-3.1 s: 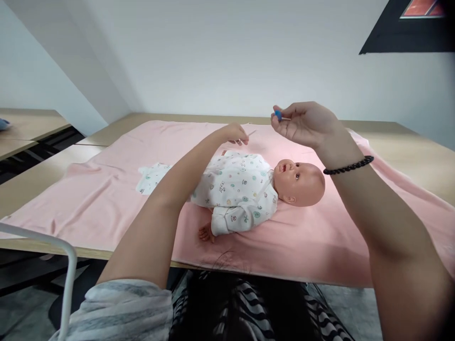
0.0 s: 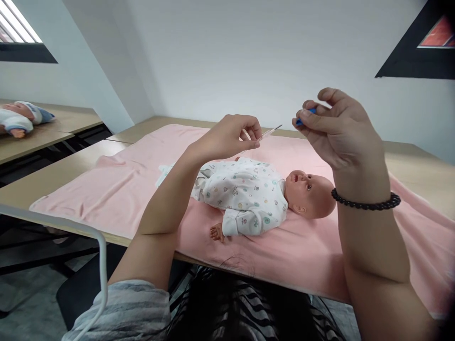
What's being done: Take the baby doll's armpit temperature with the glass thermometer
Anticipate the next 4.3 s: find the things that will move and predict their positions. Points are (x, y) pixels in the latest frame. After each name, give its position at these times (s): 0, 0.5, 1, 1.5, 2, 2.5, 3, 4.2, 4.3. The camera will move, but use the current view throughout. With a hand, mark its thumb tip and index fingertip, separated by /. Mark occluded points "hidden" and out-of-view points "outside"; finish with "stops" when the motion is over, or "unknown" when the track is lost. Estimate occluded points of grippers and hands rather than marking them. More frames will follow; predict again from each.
glass thermometer: (266, 134) (265, 136) (268, 135) (263, 133) (266, 124) (268, 126) (271, 130) (283, 107) (284, 110)
clear plastic thermometer tube: (257, 139) (263, 138) (265, 137) (263, 133) (266, 124) (268, 126) (271, 130) (291, 110) (291, 111)
blue thermometer case cap: hidden (301, 115) (302, 115) (281, 122) (284, 115) (279, 123) (280, 127) (252, 94) (253, 99)
left hand: (261, 148)/(258, 144) (260, 146)/(259, 143) (259, 146)/(259, 143) (266, 140)/(264, 138) (274, 130)/(272, 130) (259, 128)/(268, 138) (265, 129)/(270, 142) (261, 100)/(256, 96) (261, 100)/(255, 97)

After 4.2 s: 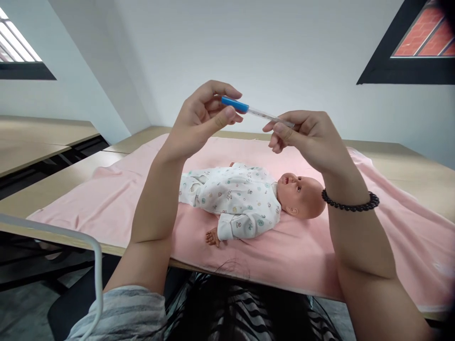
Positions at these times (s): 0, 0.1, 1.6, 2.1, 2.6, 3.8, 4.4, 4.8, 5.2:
glass thermometer: (263, 116) (265, 118) (295, 122) (313, 111) (311, 103) (300, 107) (302, 103) (286, 106) (288, 98)
clear plastic thermometer tube: (270, 117) (271, 119) (299, 121) (319, 110) (318, 103) (307, 107) (308, 105) (292, 107) (296, 99)
blue thermometer case cap: (235, 105) (236, 110) (259, 133) (269, 120) (290, 89) (272, 101) hidden (249, 104) (248, 93)
right hand: (272, 125)/(265, 131) (275, 126)/(269, 129) (323, 115)/(337, 116) (330, 109)/(345, 111) (350, 98)/(368, 102) (339, 102)/(347, 109) (333, 107)/(347, 110) (308, 111)/(326, 116) (318, 102)/(334, 108)

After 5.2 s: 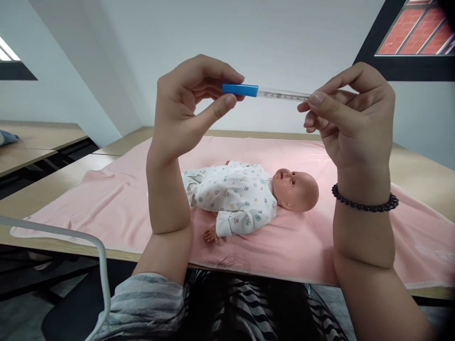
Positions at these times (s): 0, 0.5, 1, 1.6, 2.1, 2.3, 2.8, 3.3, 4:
glass thermometer: (279, 95) (286, 97) (283, 95) (266, 122) (279, 151) (281, 161) hidden hidden hidden
clear plastic thermometer tube: (286, 96) (293, 97) (290, 95) (270, 122) (281, 151) (283, 160) hidden hidden hidden
blue thermometer case cap: (240, 90) (240, 98) (237, 93) (244, 123) (266, 153) (271, 163) (273, 173) (272, 175) hidden
left hand: (242, 102)/(243, 83) (238, 106)/(243, 93) (237, 100)/(241, 85) (237, 131)/(238, 125) (261, 180)/(263, 180) (262, 185)/(261, 186) (256, 182)/(258, 179) (254, 181)/(258, 173) (255, 179)/(258, 182)
right hand: (307, 98)/(321, 104) (326, 82)/(331, 107) (311, 96)/(325, 101) (281, 122)/(293, 123) (286, 152)/(294, 148) (288, 163)/(293, 158) (296, 177)/(296, 174) (292, 172)/(290, 168) (276, 180)/(276, 177)

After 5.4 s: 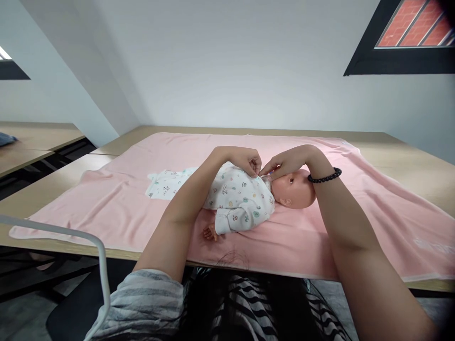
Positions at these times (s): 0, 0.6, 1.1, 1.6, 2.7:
left hand: (255, 179)/(255, 178) (251, 179)/(255, 179) (249, 180)/(256, 181) (240, 178)/(242, 176) (241, 182)/(237, 178)

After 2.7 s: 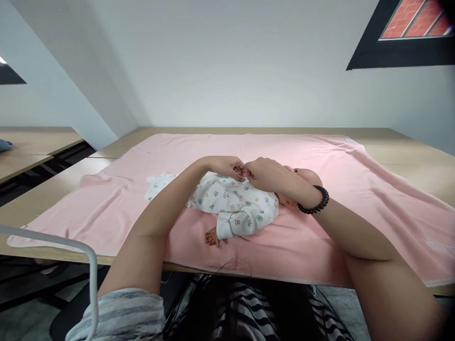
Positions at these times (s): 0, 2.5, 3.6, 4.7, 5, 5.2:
left hand: (243, 183)/(239, 180) (224, 180)/(222, 178) (221, 186)/(222, 186) (211, 202)/(216, 202) (212, 182)/(212, 181) (211, 181)/(214, 177)

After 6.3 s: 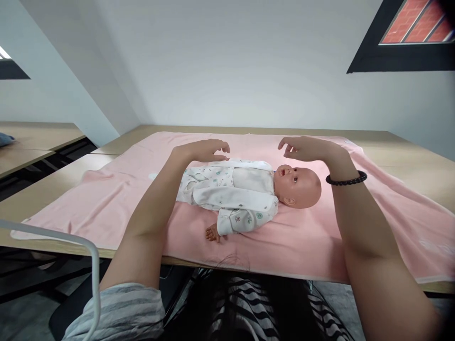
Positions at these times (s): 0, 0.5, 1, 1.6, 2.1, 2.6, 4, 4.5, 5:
glass thermometer: hidden hidden (292, 142) (267, 159) (262, 163) hidden hidden hidden hidden
clear plastic thermometer tube: hidden hidden (294, 142) (269, 158) (263, 162) hidden hidden hidden hidden
blue thermometer case cap: hidden hidden (282, 137) (259, 164) hidden hidden hidden hidden hidden
left hand: (225, 159)/(228, 155) (240, 164)/(235, 168) (239, 156)/(241, 157) (240, 154)/(240, 156) (241, 158)/(241, 158) (226, 167)/(238, 165) (226, 169)/(234, 164) (222, 170)/(233, 165) (226, 168)/(232, 167)

